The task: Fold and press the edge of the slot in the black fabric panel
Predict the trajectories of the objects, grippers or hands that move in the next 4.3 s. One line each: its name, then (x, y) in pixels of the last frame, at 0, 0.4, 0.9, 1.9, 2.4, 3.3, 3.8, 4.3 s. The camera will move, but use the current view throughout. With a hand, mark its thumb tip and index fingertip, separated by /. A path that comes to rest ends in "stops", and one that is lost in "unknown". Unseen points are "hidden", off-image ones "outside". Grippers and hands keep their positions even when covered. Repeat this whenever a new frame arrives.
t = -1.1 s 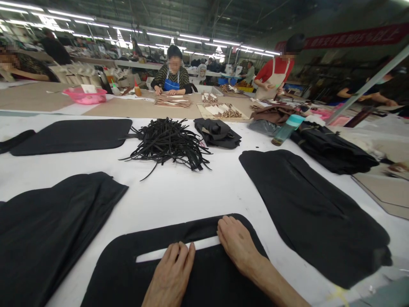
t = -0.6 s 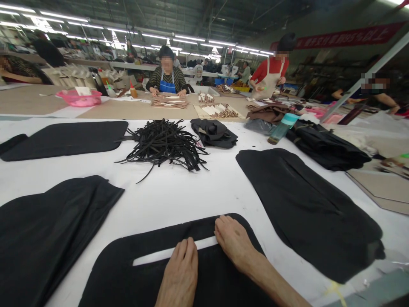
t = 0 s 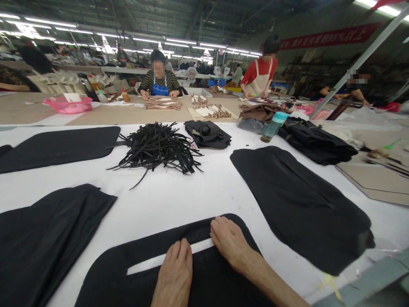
left hand: (179, 262)/(189, 244) (191, 260)/(201, 243) (201, 257)/(208, 237) (204, 255)/(209, 236) (210, 251)/(216, 232) (197, 272)/(204, 249) (204, 304)/(200, 252) (207, 299)/(205, 252)
right hand: (214, 230)/(212, 235) (215, 230)/(212, 235) (215, 231)/(214, 237) (223, 230)/(221, 233) (226, 227)/(227, 232) (221, 236)/(212, 232) (211, 265)/(195, 250) (218, 264)/(199, 250)

